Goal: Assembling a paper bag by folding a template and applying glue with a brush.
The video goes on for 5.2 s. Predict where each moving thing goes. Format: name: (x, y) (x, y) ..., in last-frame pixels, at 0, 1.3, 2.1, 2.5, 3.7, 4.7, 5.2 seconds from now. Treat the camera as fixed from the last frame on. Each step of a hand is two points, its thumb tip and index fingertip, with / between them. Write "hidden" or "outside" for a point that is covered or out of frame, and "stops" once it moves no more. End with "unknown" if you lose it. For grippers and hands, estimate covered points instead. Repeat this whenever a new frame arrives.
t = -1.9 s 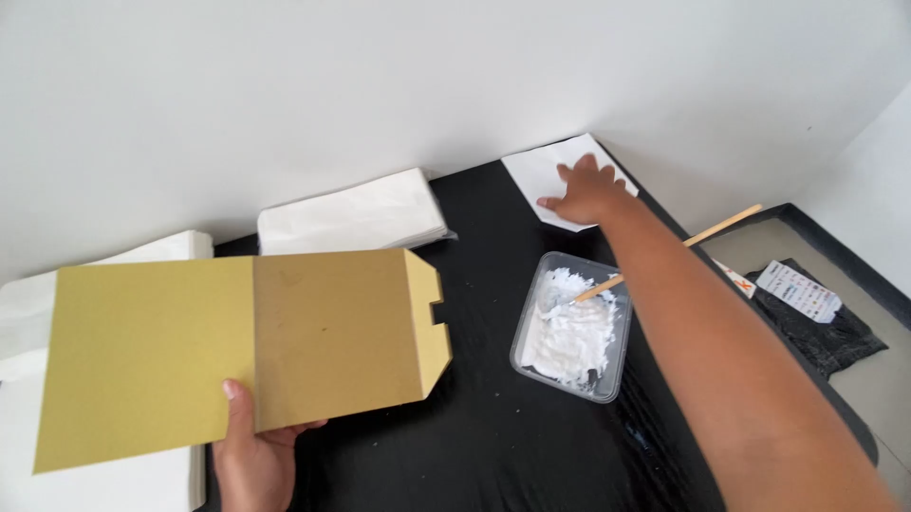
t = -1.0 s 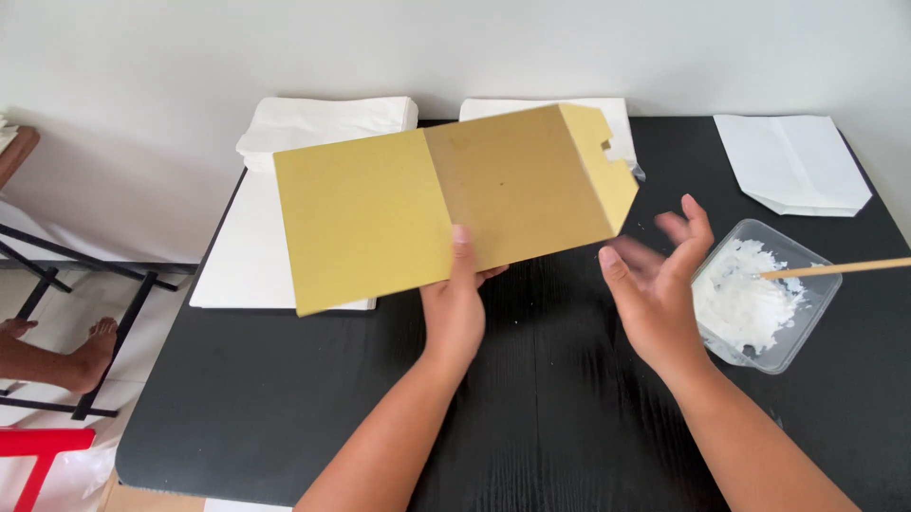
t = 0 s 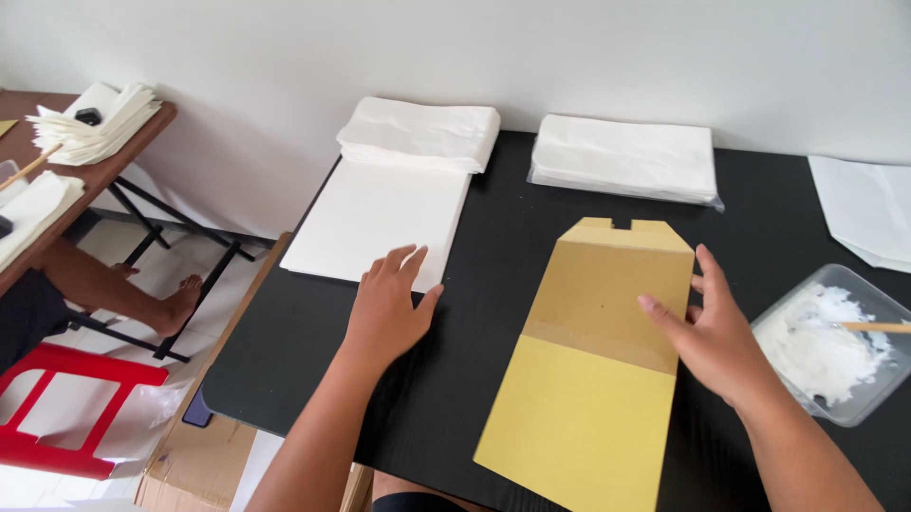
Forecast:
left hand: (436, 288)/(424, 250) (499, 311)/(513, 317) (647, 275)/(657, 260) (620, 265)/(631, 253) (617, 285)/(607, 263) (603, 270)/(607, 265) (563, 239)/(576, 269)
right hand: (646, 297)/(708, 248) (620, 299)/(620, 278) (644, 282)/(642, 290) (671, 275)/(595, 262) (632, 285)/(629, 290) (628, 291)/(622, 292) (561, 387)/(532, 384)

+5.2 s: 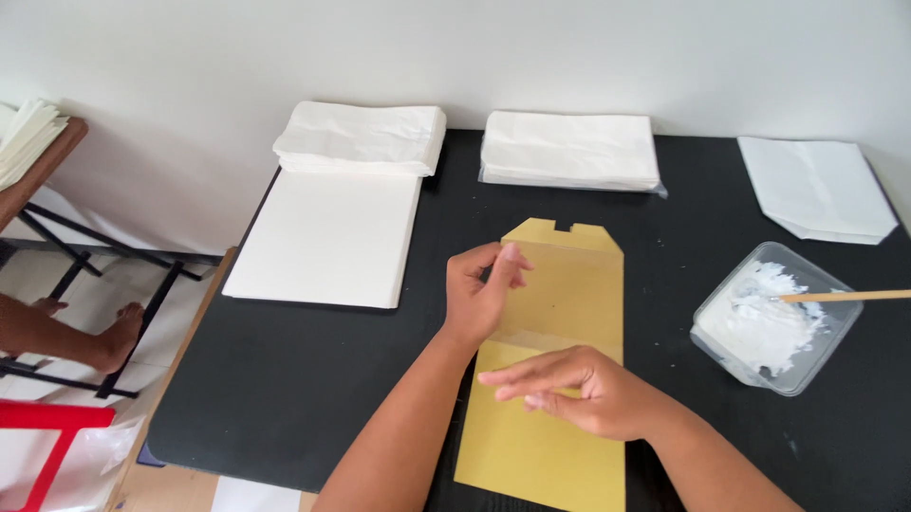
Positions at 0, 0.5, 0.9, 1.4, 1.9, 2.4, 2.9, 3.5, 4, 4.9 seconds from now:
white paper sheet: (327, 238) (327, 238) (317, 233) (316, 233) (313, 228) (299, 219) (329, 245) (317, 232) (342, 221) (349, 223)
left hand: (514, 246)/(530, 274) (358, 320)/(360, 249) (350, 300)/(360, 269) (349, 270)/(345, 239) (341, 260)/(333, 239) (354, 250)/(341, 230) (374, 183)/(371, 159) (431, 170)/(427, 138) (398, 131)/(426, 100) (388, 164)/(422, 147)
right hand: (524, 398)/(495, 397) (527, 355)/(508, 349) (527, 363)/(510, 356) (524, 368)/(508, 359) (524, 369)/(505, 361) (416, 277)/(404, 297) (373, 260)/(379, 262) (370, 263)/(370, 269) (391, 239)/(386, 247) (399, 235)/(397, 244)

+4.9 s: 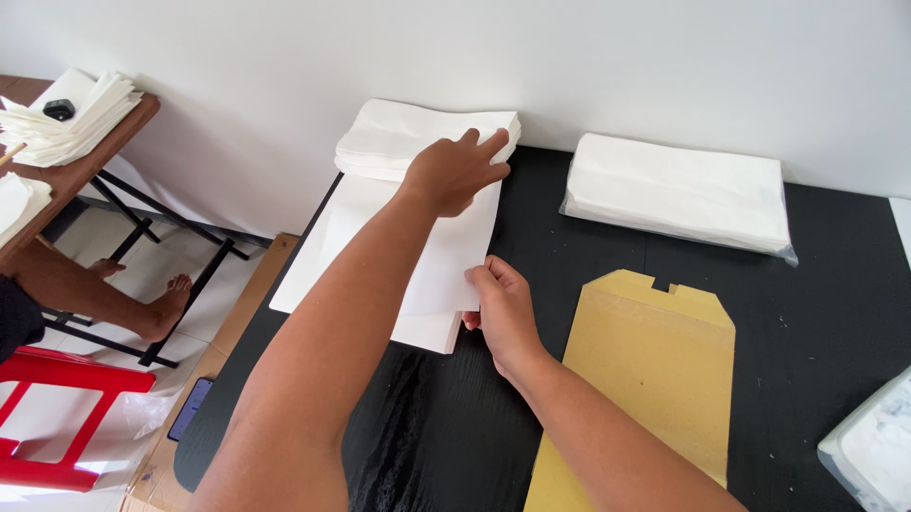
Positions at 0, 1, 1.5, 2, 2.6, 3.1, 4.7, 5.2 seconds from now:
yellow cardboard template: (641, 401) (641, 401) (641, 401) (641, 401) (641, 401) (641, 401) hidden (838, 440)
white paper sheet: (413, 249) (456, 234) (699, 311) outside outside (629, 305) (626, 354) (649, 362)
left hand: (461, 182)/(502, 168) (416, 152)/(448, 108) (452, 204)/(451, 144) (616, 308)/(682, 354) (620, 426)/(636, 352) (556, 320)/(517, 252) (638, 409)/(627, 352) (583, 346)/(593, 312)
right hand: (469, 273)/(466, 284) (527, 253)/(521, 231) outside/(898, 281) outside outside (797, 379)/(796, 352) unknown

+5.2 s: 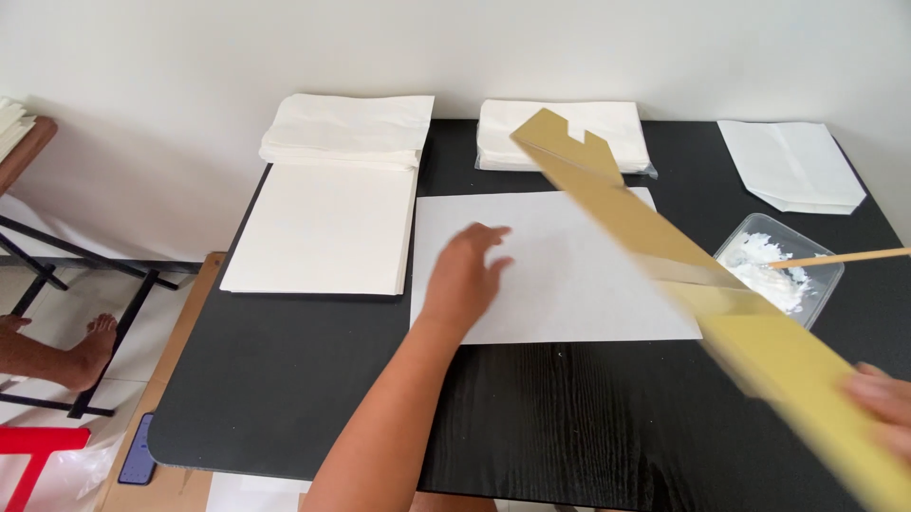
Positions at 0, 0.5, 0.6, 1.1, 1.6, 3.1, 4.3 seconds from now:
yellow cardboard template: (697, 292) (565, 312) (565, 310) (565, 303) (568, 319) stops
left hand: (505, 259)/(508, 230) (461, 221)/(467, 209) (484, 234)/(483, 212) (495, 249)/(483, 212) (496, 252)/(480, 212) (554, 318)/(535, 249) (553, 310)/(532, 245)
right hand: (866, 472)/(870, 434) (577, 453)/(560, 391) (577, 478)/(563, 382) (554, 342)/(567, 331) (566, 369)/(562, 335) (641, 269)/(620, 247) (617, 277)/(628, 247)

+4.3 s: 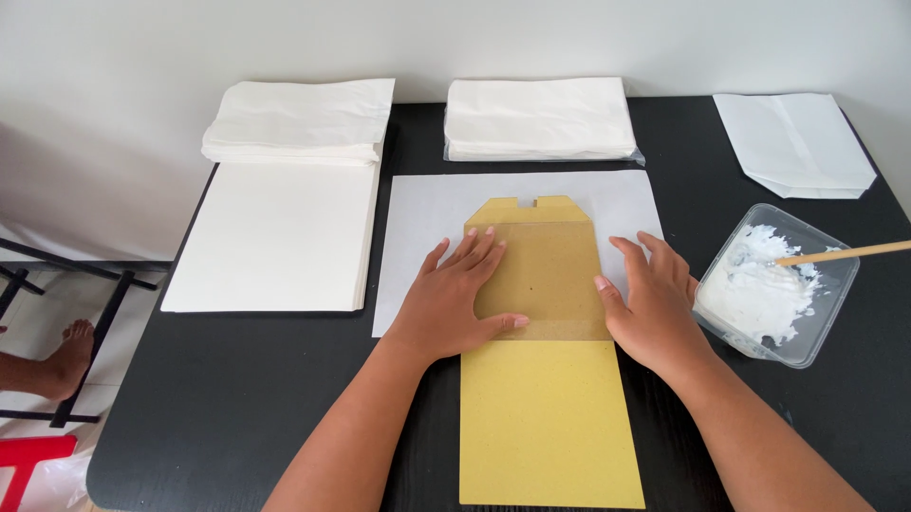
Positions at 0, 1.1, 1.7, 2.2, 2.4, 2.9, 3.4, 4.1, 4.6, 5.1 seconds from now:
white paper sheet: (522, 253) (527, 256) (527, 256) (513, 256) (507, 254) (494, 254) (496, 256) (492, 255) stops
left hand: (526, 324)/(503, 248) (491, 245)/(481, 211) (539, 309)/(524, 245) (537, 322)/(513, 243) (537, 324)/(511, 243) (522, 292)/(514, 230) (546, 321)/(541, 282) (530, 324)/(551, 271) (544, 375)/(539, 319) (548, 384)/(544, 329)
right hand: (600, 281)/(612, 244) (582, 285)/(610, 238) (597, 278)/(618, 237) (601, 274)/(619, 220) (606, 272)/(633, 219) (560, 295)/(560, 253) (603, 267)/(599, 238) (598, 263)/(570, 257) (584, 308)/(566, 271) (575, 318)/(568, 263)

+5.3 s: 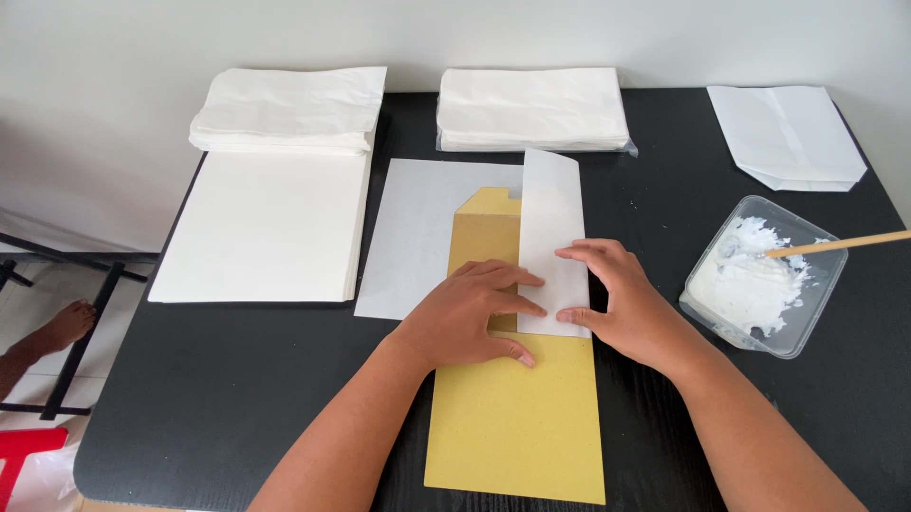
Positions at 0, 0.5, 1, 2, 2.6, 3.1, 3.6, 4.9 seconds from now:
left hand: (540, 374)/(544, 315) (540, 364)/(535, 314) (540, 364)/(533, 317) (543, 362)/(551, 298) (545, 364)/(546, 309) (542, 362)/(544, 307) (538, 359)/(540, 306) (541, 339)/(549, 274)
right hand: (563, 312)/(558, 255) (560, 322)/(559, 254) (558, 324)/(558, 254) (552, 325)/(557, 262) (556, 278)/(562, 248) (552, 204)/(559, 191) (563, 187)/(572, 170) (549, 364)/(562, 306)

